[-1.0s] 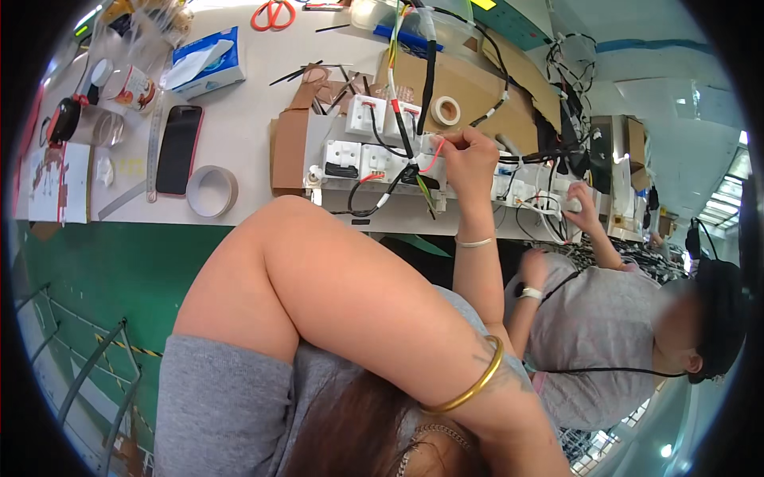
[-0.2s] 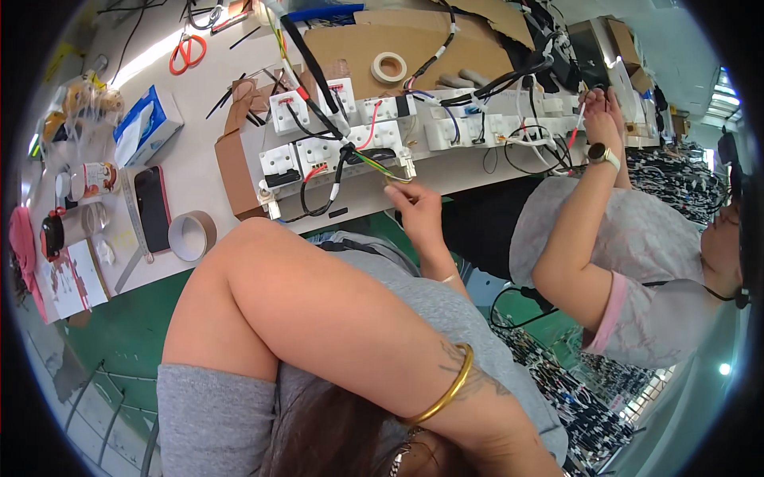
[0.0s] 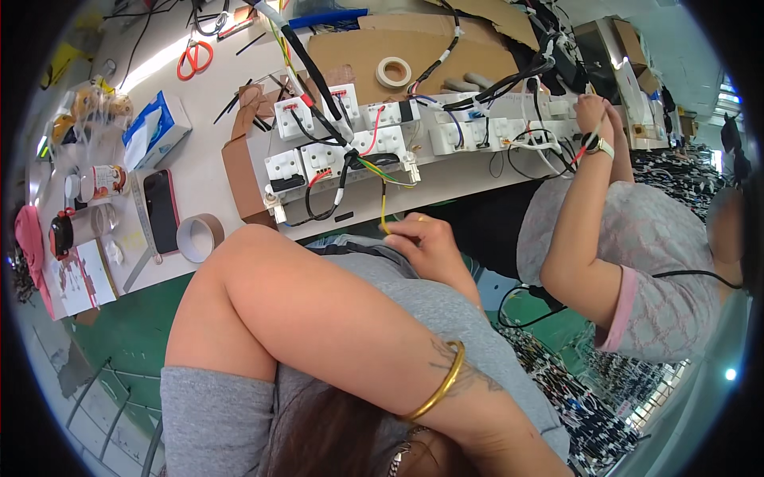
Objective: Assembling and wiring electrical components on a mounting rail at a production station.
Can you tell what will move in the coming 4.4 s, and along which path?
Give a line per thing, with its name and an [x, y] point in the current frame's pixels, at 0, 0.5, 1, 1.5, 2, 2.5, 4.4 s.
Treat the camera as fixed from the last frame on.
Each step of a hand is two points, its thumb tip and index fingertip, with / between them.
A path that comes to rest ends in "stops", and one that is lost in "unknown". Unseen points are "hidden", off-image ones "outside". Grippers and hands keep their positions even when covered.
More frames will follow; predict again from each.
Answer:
black wiring harness with colored leads: [350, 150] [347, 147] [355, 145] [352, 148] [332, 149] hidden [340, 152]
left hand: outside outside outside outside [540, 465]/[518, 472] [531, 284]/[543, 285] [278, 139]/[274, 124]
right hand: [401, 236]/[398, 226] [427, 138]/[420, 129] [399, 117]/[404, 116] [403, 118]/[404, 121] [372, 118]/[375, 121] [342, 97]/[345, 94] [390, 121]/[392, 119]

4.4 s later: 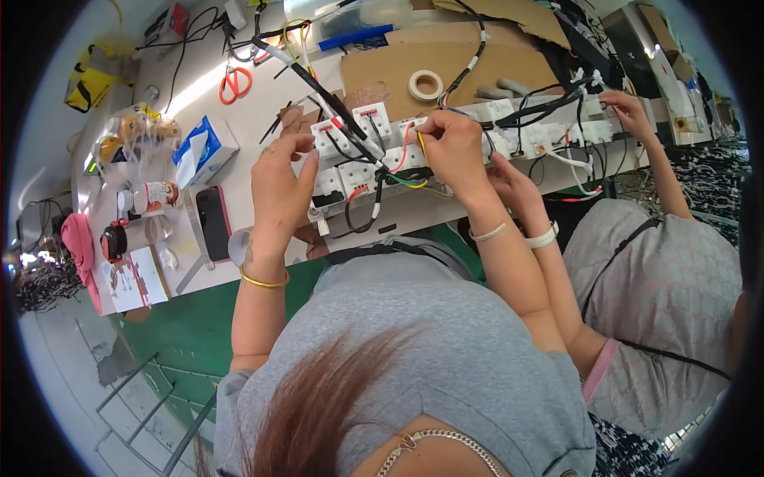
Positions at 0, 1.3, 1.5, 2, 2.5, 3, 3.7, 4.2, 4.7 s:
black wiring harness with colored leads: [381, 167] [363, 164] [344, 152] [353, 162] [361, 159] [353, 157] [373, 164] [374, 169] [341, 170]
left hand: [320, 158]/[314, 144] [345, 116]/[352, 109] [355, 108]/[353, 112] [364, 116]/[356, 100] [311, 115]/[310, 102] [399, 122]/[390, 125] [386, 197]/[373, 196] [324, 218]/[341, 224] [337, 246]/[348, 256]
right hand: [427, 135]/[428, 133] [414, 134]/[419, 134] [405, 133]/[406, 133] [413, 137]/[411, 136] [421, 132]/[420, 133] [413, 132]/[413, 131] [473, 181]/[473, 177] [467, 190]/[451, 221] [433, 200]/[429, 206]

